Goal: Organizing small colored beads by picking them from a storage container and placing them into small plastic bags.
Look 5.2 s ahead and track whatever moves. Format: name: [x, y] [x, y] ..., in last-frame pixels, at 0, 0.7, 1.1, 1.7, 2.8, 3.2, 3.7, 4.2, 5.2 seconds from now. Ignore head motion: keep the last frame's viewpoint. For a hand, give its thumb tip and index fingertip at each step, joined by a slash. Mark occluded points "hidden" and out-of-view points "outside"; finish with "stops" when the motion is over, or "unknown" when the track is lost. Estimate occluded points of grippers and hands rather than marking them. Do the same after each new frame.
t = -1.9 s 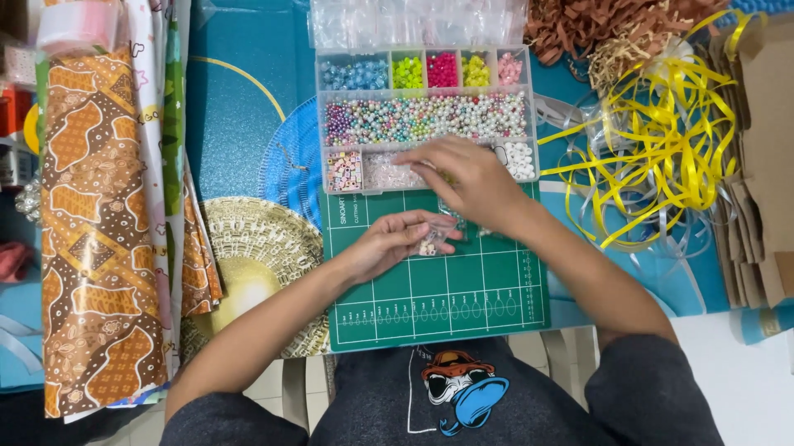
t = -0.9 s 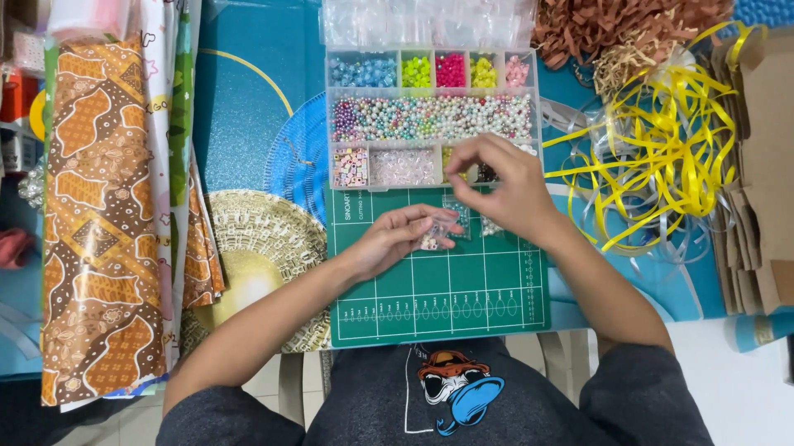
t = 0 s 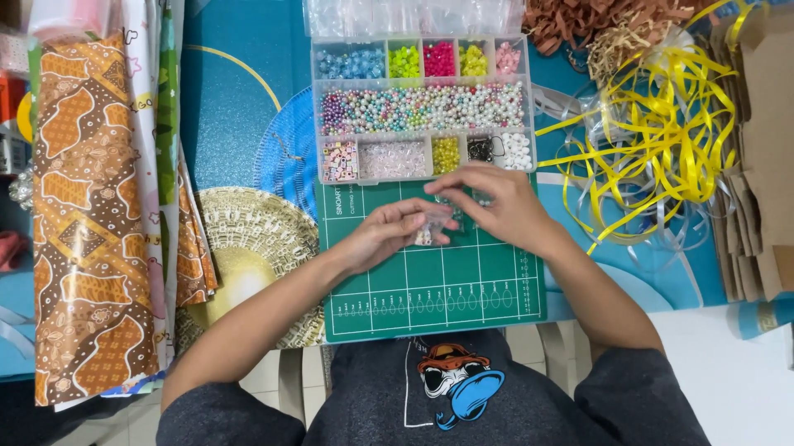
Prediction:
right hand: [441, 194]/[429, 190] [333, 156]/[335, 155] [331, 158]/[333, 155] [336, 167]/[342, 166] [336, 179]/[346, 167] [339, 176]/[341, 176] [375, 195]/[350, 170] [368, 195]/[348, 177] [344, 185]/[343, 176]

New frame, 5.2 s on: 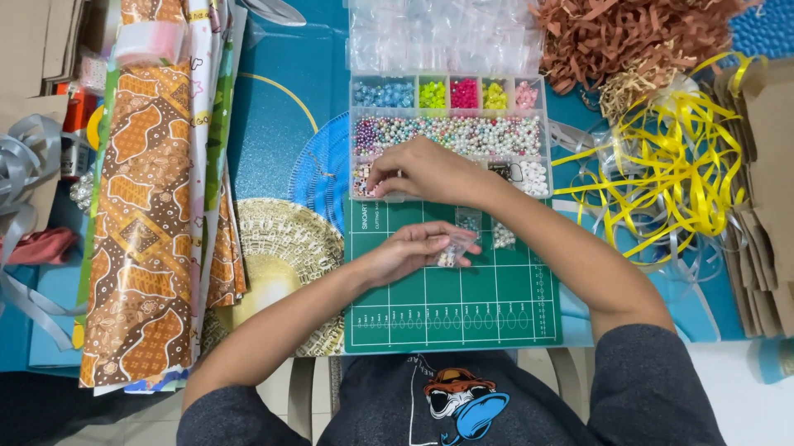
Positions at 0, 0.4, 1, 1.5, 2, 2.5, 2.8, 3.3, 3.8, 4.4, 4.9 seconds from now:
small plastic bag of letter beads: [449, 254] [450, 242] [452, 241] [455, 239] [455, 238] [454, 223] [449, 234] [474, 206] [453, 236] [502, 241] [496, 247]
small pink letter bead: [371, 193] [456, 203] [462, 224] hidden hidden hidden hidden hidden hidden hidden hidden
left hand: [448, 238]/[475, 235] [442, 228]/[467, 222] [446, 228]/[464, 228] [450, 230]/[464, 225] [449, 231]/[472, 221] [454, 228]/[455, 194] [462, 248]/[465, 222] [448, 225]/[448, 198] [432, 216]/[444, 200] [458, 242]/[458, 209] [474, 252]/[468, 201]
right hand: [374, 198]/[374, 190] [453, 204]/[448, 197] [464, 225]/[459, 215] [469, 223]/[453, 213] [457, 239]/[459, 225] [451, 232]/[454, 227] [465, 228]/[466, 220] [498, 206]/[495, 202] [458, 225]/[463, 223] [507, 225]/[507, 228] [501, 224]/[503, 215]

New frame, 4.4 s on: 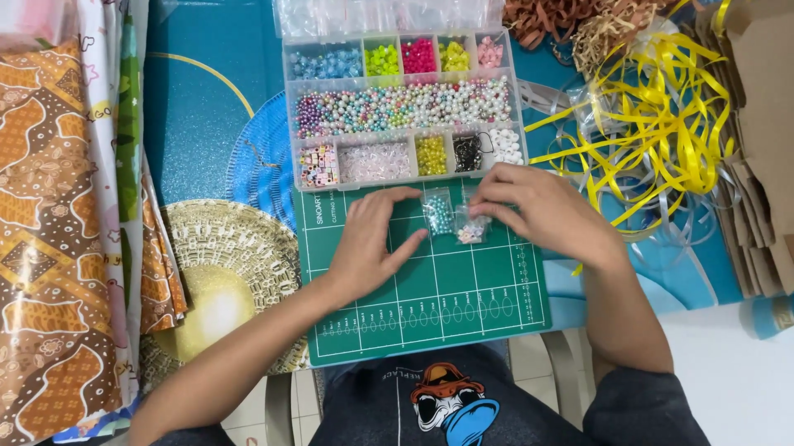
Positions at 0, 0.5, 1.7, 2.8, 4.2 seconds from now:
small plastic bag of letter beads: [470, 228] [465, 235] [454, 259] stops
left hand: [423, 234]/[419, 195] [443, 243]/[430, 185] [429, 238]/[433, 191] [426, 224]/[425, 198] [453, 279]/[454, 259]
right hand: [475, 209]/[476, 212] [470, 208]/[472, 197] [450, 217]/[445, 205] [440, 216]/[437, 206] [460, 206]/[450, 195]

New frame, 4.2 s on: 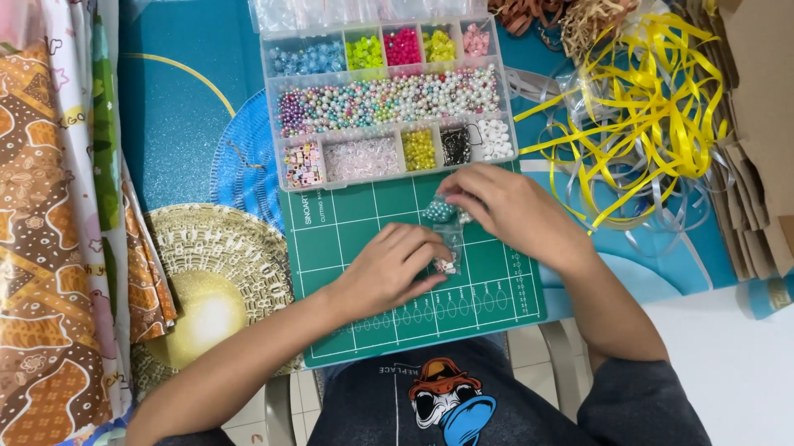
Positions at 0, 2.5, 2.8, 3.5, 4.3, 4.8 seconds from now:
small plastic bag of letter beads: [447, 260] [451, 237] stops
right hand: [451, 201]/[440, 191] [447, 206]/[446, 201] [478, 173]/[474, 166] [434, 211]/[427, 189] [435, 222]/[438, 210] [431, 215]/[431, 211]

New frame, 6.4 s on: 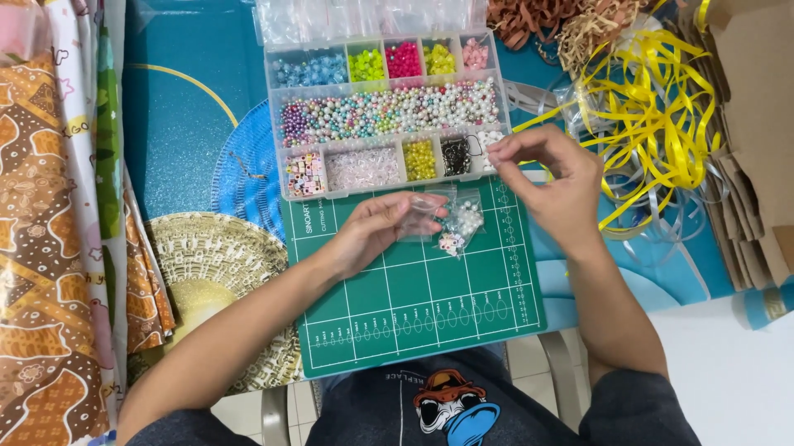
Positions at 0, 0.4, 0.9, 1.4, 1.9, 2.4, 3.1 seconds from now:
right hand: [491, 158]/[501, 154] [458, 75]/[450, 75] outside/[518, 16] [466, 40]/[460, 43] [457, 55]/[440, 52] [460, 51]/[445, 60] [438, 51]/[435, 43]

